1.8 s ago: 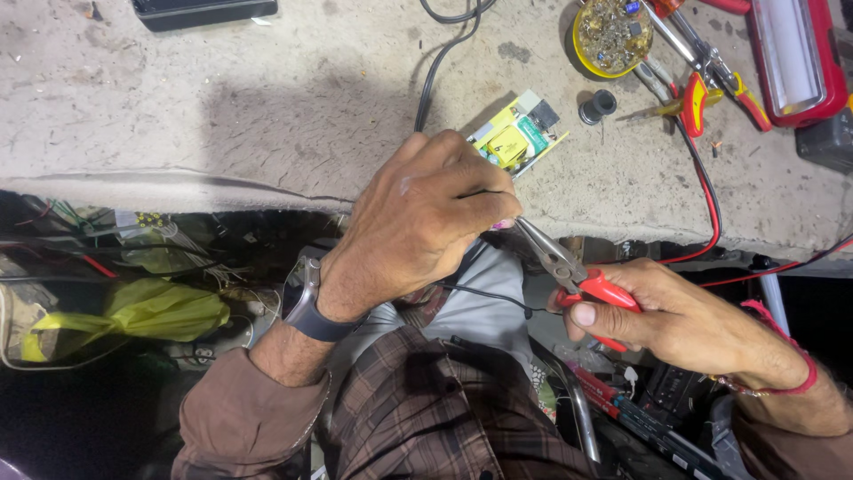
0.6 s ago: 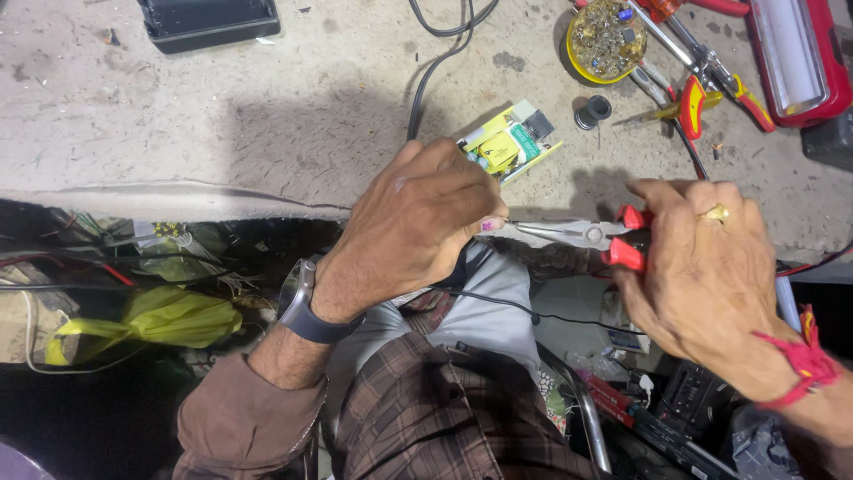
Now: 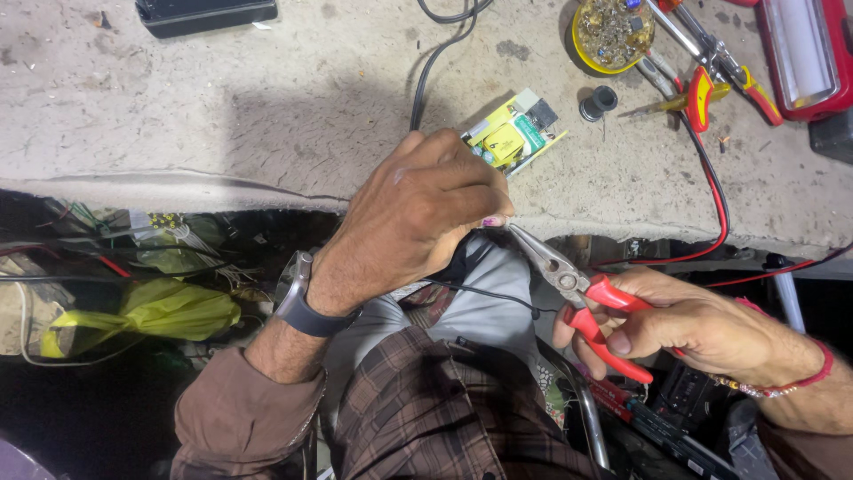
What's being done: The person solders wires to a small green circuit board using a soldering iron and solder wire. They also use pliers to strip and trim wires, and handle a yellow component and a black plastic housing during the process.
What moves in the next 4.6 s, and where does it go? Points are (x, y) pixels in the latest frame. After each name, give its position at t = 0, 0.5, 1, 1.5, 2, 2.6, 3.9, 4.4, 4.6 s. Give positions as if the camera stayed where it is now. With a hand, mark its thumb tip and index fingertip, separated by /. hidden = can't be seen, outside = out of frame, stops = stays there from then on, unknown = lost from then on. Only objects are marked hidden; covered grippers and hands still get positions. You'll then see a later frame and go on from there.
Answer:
red-handled long-nose pliers: (580, 289) (581, 288) (580, 286) (579, 282) (599, 247) (640, 254) (586, 276) (595, 239) (600, 232)
black cable: (422, 81) (431, 88) (435, 95) (435, 103) (449, 96) (481, 88) (449, 78) (458, 85) (465, 90)
left hand: (492, 216)/(496, 217) (495, 217)/(505, 220) (501, 223)/(505, 226) (498, 226)/(507, 226) (515, 219)/(505, 221) (555, 228)/(548, 211) (510, 201)/(510, 203) (522, 217)/(509, 210) (530, 227)/(516, 217)
right hand: (620, 344)/(579, 342) (634, 345)/(581, 337) (635, 346)/(585, 335) (610, 335)/(591, 343) (629, 273)/(649, 233) (652, 299)/(638, 262) (618, 317)/(610, 318) (633, 243)/(655, 230) (643, 253)/(676, 226)

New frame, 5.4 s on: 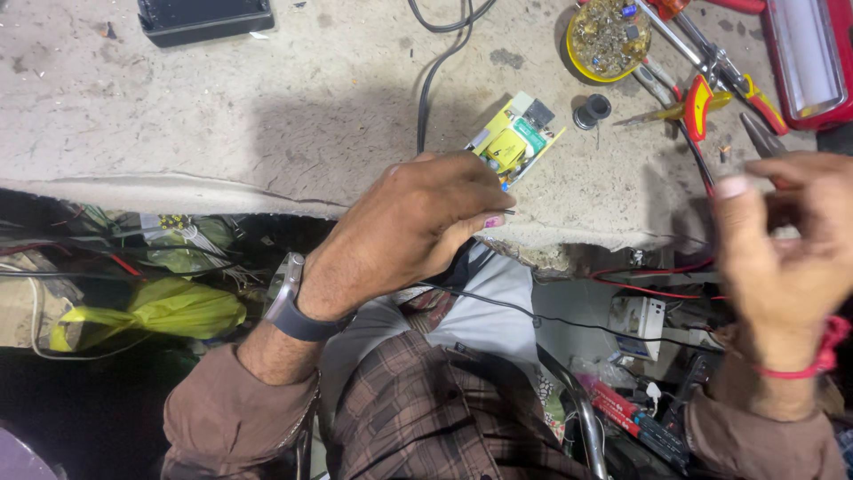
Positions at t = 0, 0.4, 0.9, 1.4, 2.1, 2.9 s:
red-handled long-nose pliers: (780, 163) (803, 181) stops
black cable: (425, 91) (470, 97) (415, 99) (468, 104) (586, 60) (680, 8)
round yellow flux tin: (608, 41) (608, 41) (608, 41) (608, 41) (608, 41) (657, 155)
left hand: (493, 225)/(504, 205) (539, 224)/(541, 204) (487, 231)/(487, 211) (532, 244)/(540, 217) (595, 254)/(623, 222) (726, 175)/(804, 133)
right hand: (728, 207)/(742, 197) (561, 228)/(570, 206) (506, 217)/(520, 207) (552, 237)/(556, 233) (734, 107)/outside (774, 198)/outside

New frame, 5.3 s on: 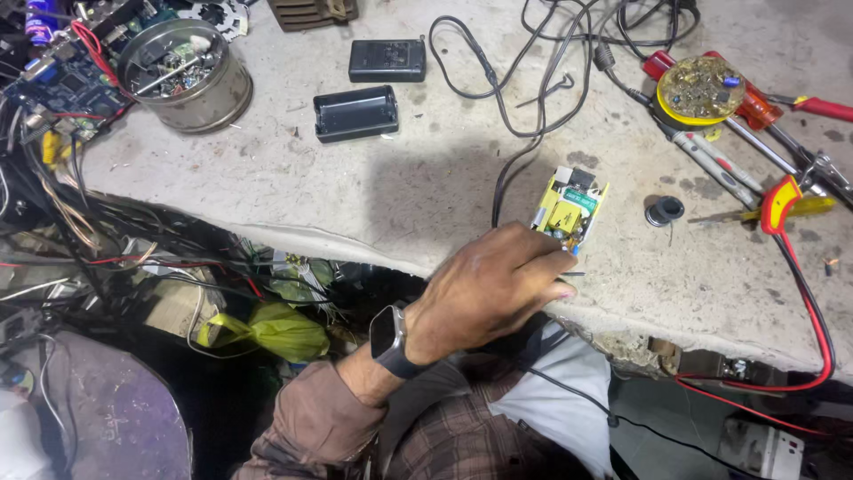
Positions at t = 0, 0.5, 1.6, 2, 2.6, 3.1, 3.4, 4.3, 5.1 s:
black cable: (509, 168) (515, 189) (491, 162) (489, 163) (486, 167) (484, 166) (482, 165) (473, 174) (451, 191)
grey-blue soldering iron: hidden hidden outside outside (849, 378) (843, 374) (845, 374) outside (755, 451)
left hand: (561, 291)/(569, 262) (564, 294)/(567, 276) (530, 259)/(529, 245) (532, 260)/(530, 247) (531, 264)/(527, 252) (529, 264)/(525, 252) (526, 263)/(522, 252) (522, 273)/(519, 259) (510, 282)/(498, 276)

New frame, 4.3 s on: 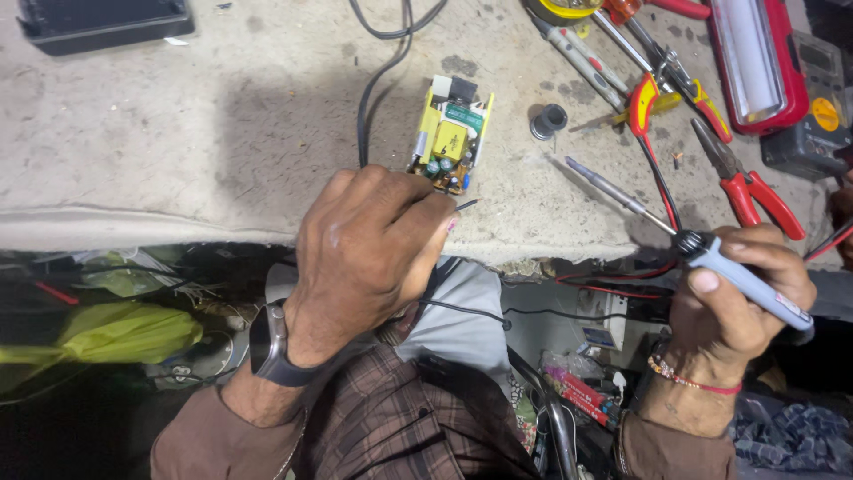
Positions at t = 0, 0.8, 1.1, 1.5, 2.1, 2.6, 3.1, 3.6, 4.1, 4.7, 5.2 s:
black cable: (368, 91) (342, 119) (327, 120) (319, 115) (321, 118) (318, 117) (322, 121) (348, 125) (359, 120) (352, 119) (350, 115)
grey-blue soldering iron: (706, 256) (627, 355) (602, 351) (592, 346) (586, 349) (582, 351) (651, 349) (637, 294) (604, 290) (606, 289) (618, 284)
left hand: (450, 221)/(447, 204) (441, 235)/(427, 231) (431, 241)/(416, 234) (426, 234)/(408, 230) (426, 236)/(411, 231) (423, 236)/(407, 232) (424, 242)/(410, 233) (439, 244)/(430, 238) (448, 239)/(437, 237) stops
right hand: (701, 275)/(730, 255) (608, 363)/(656, 350) (584, 360)/(631, 351) (575, 354)/(621, 347) (573, 357)/(611, 359) (570, 360)/(606, 359) (623, 359)/(676, 360) (682, 312)/(661, 319) (647, 296)/(618, 298) (647, 295)/(615, 296) (660, 290)/(632, 292)

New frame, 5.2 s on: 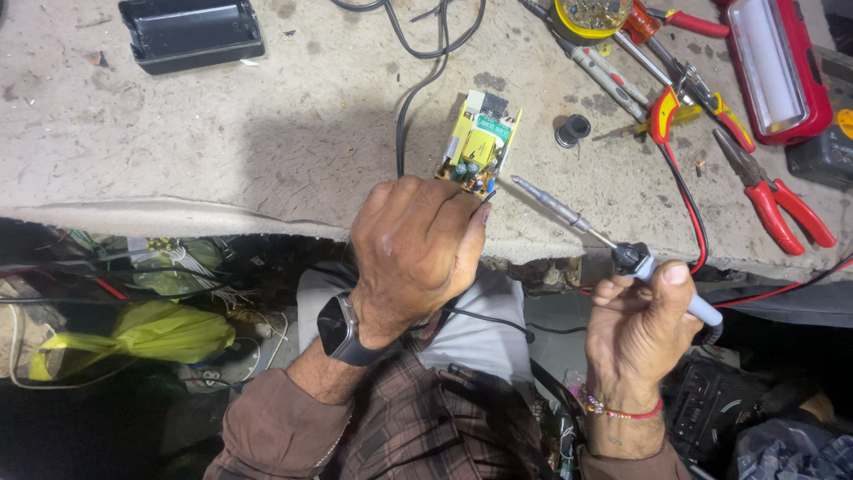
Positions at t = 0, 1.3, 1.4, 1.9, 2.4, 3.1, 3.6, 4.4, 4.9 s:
small green circuit board with yellow components: (480, 143) (480, 143) (480, 143) (480, 143) (505, 140) (553, 108) (538, 101) (562, 81) (566, 103)
black cable: (407, 101) (340, 81) (362, 93) (413, 96) (416, 99) (423, 89) (433, 64) outside outside
grey-blue soldering iron: (642, 267) (829, 355) (825, 325) (805, 318) stops
left hand: (484, 209)/(472, 206) (516, 223)/(511, 211) (538, 224)/(531, 210) (511, 195)/(517, 174) (502, 224)/(512, 198) (520, 175)/(512, 159) (491, 157)/(539, 85) (580, 133)/outside (600, 154)/(593, 51)
right hand: (684, 270)/(656, 275) outside/(830, 364) (850, 332)/(820, 330) (684, 289)/(699, 301) (516, 213)/(543, 90) (526, 170)/(625, 50) (548, 136)/(571, 57) (570, 114)/(590, 75) (577, 146)/(606, 93)

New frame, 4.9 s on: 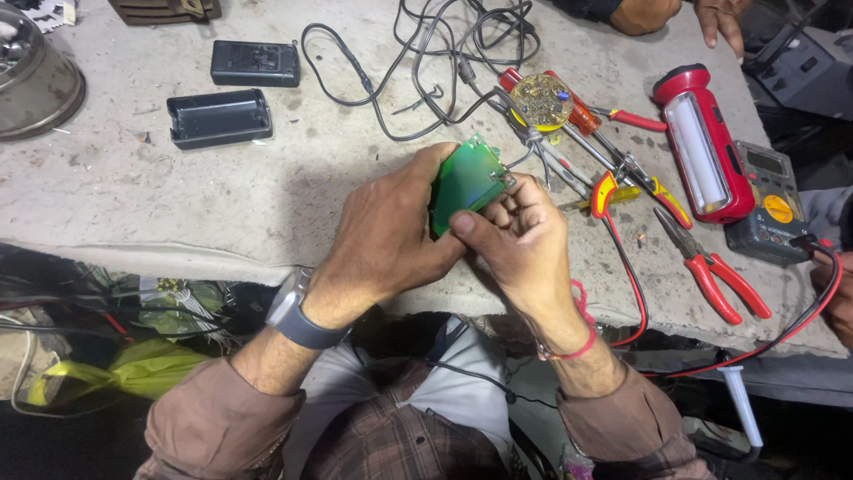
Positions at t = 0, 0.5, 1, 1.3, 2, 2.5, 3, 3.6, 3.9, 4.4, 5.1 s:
small green circuit board with yellow components: (468, 184) (433, 152) (435, 182) (433, 179) (431, 159) (423, 155) (418, 155) (412, 153) (414, 155) (422, 159) (417, 163)
grey-blue soldering iron: (738, 395) (738, 395) (738, 405) (789, 444) (603, 216) (577, 194) (573, 189) (557, 188) (553, 175) (556, 168) (545, 177)
left hand: (464, 229)/(455, 150) (415, 184)/(448, 126) (426, 217)/(451, 157) (435, 216)/(439, 159) (434, 190)/(443, 145) (423, 179)/(428, 139) (414, 183)/(421, 137) (411, 175)/(423, 144) (414, 183)/(424, 157) (419, 186)/(428, 159) (417, 192)/(421, 162)
right hand: (457, 221)/(480, 180) (745, 439)/(678, 398) (750, 415)/(735, 396) outside/(801, 473) (617, 224)/(628, 213) (594, 192)/(599, 188) (591, 188)/(588, 192) (568, 185)/(577, 182) (565, 170)/(570, 165) (568, 165)/(577, 159) (547, 175)/(562, 167)

